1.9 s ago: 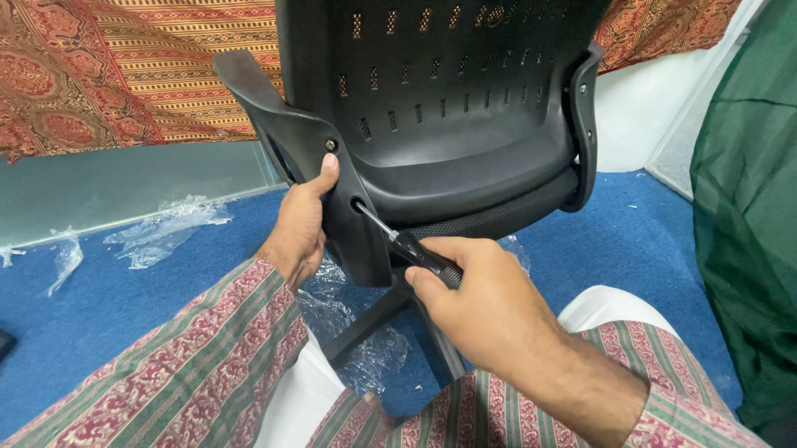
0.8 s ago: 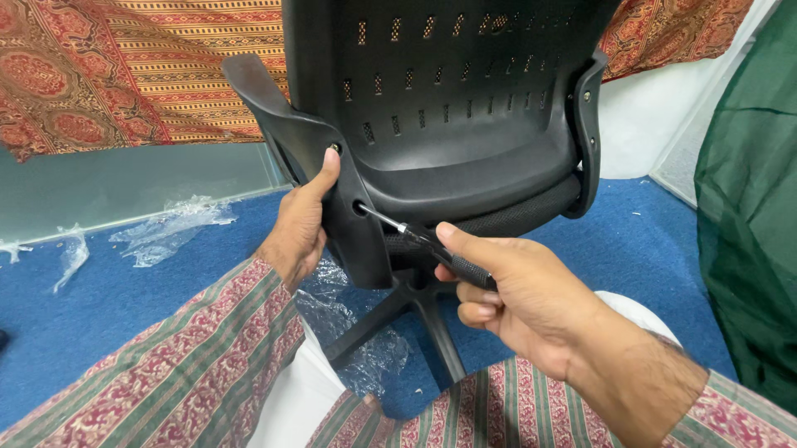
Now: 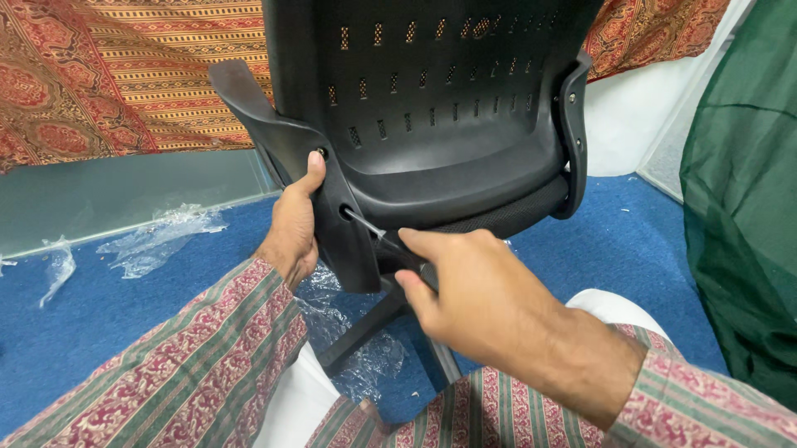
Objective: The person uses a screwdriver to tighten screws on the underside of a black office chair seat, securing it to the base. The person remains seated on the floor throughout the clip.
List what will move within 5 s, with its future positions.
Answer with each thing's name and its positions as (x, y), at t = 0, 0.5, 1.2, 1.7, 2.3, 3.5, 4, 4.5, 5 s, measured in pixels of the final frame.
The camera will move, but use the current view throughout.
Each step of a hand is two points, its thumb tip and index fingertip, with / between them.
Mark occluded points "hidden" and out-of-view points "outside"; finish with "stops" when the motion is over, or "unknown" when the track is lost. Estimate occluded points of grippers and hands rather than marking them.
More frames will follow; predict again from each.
black-handled screwdriver: (396, 246) (411, 249) (410, 251) (403, 239) (405, 245) (412, 248) (414, 238) (404, 246) (395, 246)
right hand: (402, 279)/(401, 235) (417, 281)/(417, 231) (427, 243)/(424, 273) (410, 242)/(419, 272) (421, 284)/(418, 244) (434, 240)/(420, 269) (427, 265)/(416, 221) (421, 264)/(412, 245) (410, 290)/(403, 243)

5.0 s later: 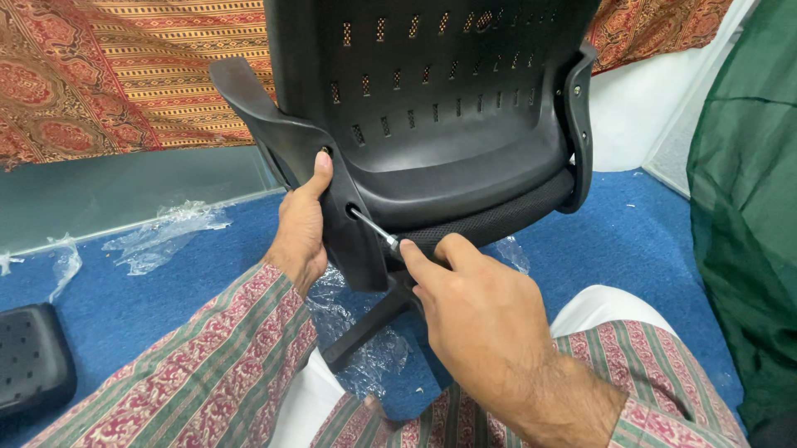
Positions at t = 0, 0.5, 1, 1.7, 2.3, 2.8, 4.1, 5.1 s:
black-handled screwdriver: (398, 249) (419, 261) (419, 254) (411, 250) (404, 256) (403, 253) (401, 253) (410, 257)
right hand: (414, 293)/(407, 246) (446, 283)/(437, 256) (437, 279)/(427, 261) (426, 271)/(431, 238) (400, 274)/(406, 230) (433, 262)/(415, 238) (410, 258)/(412, 307) (439, 254)/(411, 275)

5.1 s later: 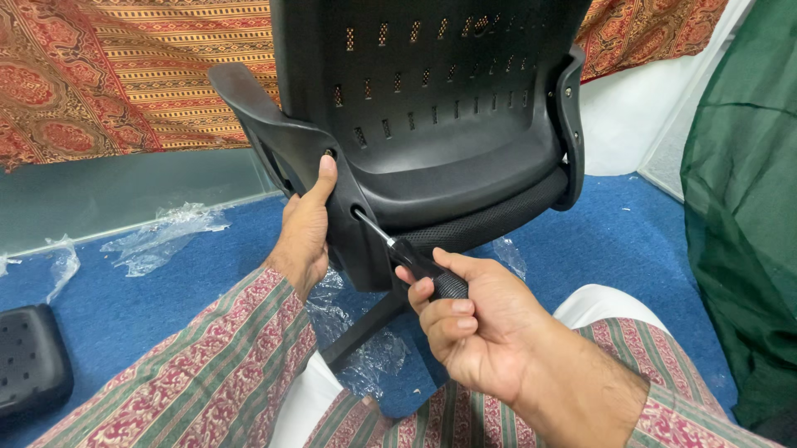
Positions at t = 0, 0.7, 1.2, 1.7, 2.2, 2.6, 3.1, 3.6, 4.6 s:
black-handled screwdriver: (408, 256) (409, 267) (414, 263) (409, 256) (408, 276) stops
right hand: (437, 253)/(409, 274) (426, 262)/(419, 297) (437, 257)/(415, 280) (408, 271)/(418, 271) (423, 338)/(396, 316) (407, 317)/(400, 293) (423, 309)/(411, 289) (422, 296)/(409, 290) (424, 288)/(407, 319)

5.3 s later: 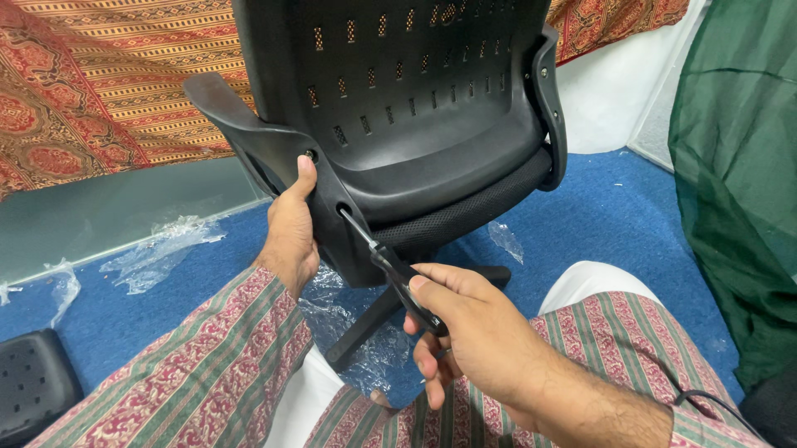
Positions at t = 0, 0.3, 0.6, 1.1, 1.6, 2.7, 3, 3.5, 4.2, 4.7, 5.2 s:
black-handled screwdriver: (391, 265) (392, 265) (388, 255) (401, 246) (418, 231) (410, 230) (410, 232) (410, 227) (406, 233) (412, 205) (389, 220)
right hand: (410, 282)/(394, 306) (413, 279)/(398, 304) (398, 267)/(393, 294) (405, 276)/(417, 229) (444, 234)/(454, 214) (447, 234)/(461, 203) (411, 261)/(418, 208) (422, 238)/(442, 205) (438, 255)/(436, 215) (455, 204)/(469, 196) (416, 256)/(400, 199)

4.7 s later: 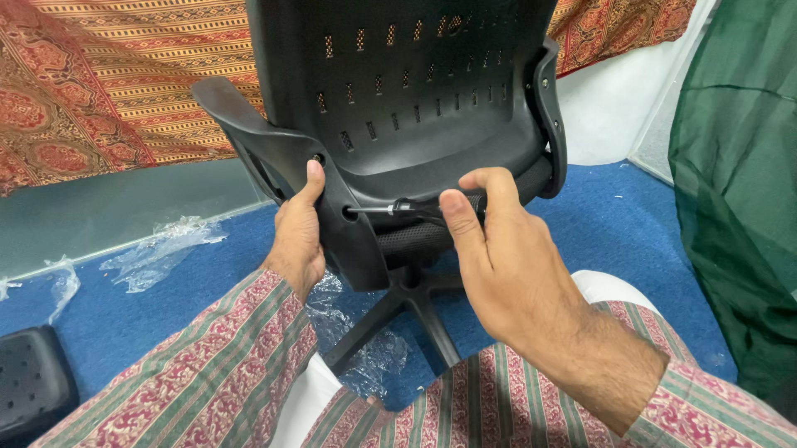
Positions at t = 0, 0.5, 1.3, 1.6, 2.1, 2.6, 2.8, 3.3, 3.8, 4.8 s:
black-handled screwdriver: (417, 208) (395, 223) (390, 236) (407, 236) (413, 228) (388, 242) (387, 234) (403, 241) (410, 238) (403, 235)
right hand: (460, 208)/(473, 200) (421, 259)/(407, 202) (418, 275)/(397, 232) (427, 270)/(418, 220) (424, 237)/(432, 198) (388, 268)/(397, 243) (396, 272)/(390, 239) (420, 254)/(412, 223) (428, 222)/(426, 254) (424, 234)/(403, 215)

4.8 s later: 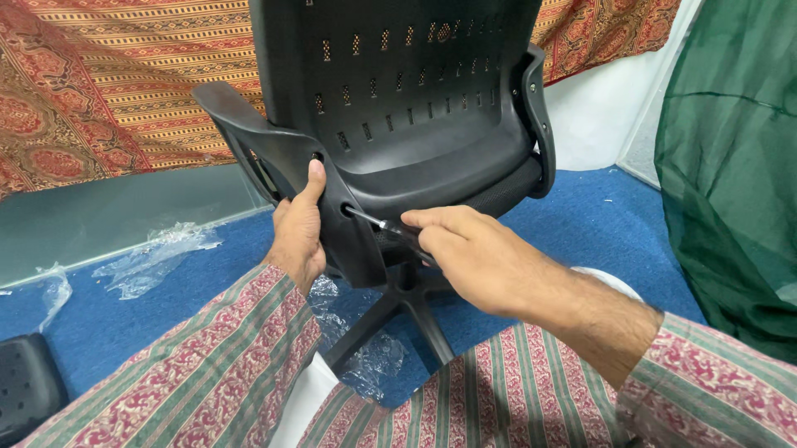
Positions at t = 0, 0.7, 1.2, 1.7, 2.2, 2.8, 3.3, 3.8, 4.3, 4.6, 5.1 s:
black-handled screwdriver: (400, 231) (404, 231) (403, 231) (410, 232) (406, 224) (394, 229) (397, 240) (410, 225) (404, 218) (407, 219) (410, 213)
left hand: (315, 165)/(323, 175) (339, 174)/(342, 196) (339, 180)/(340, 206) (341, 181)/(341, 197) stops
right hand: (420, 230)/(400, 213) (416, 209)/(410, 237) (415, 229)/(416, 244) (420, 264)/(407, 205) (423, 213)/(411, 221) (407, 256)/(395, 224) (401, 238)/(403, 203) (426, 191)/(426, 232) (435, 243)/(398, 208) (415, 247)/(403, 204) (427, 207)/(426, 196)

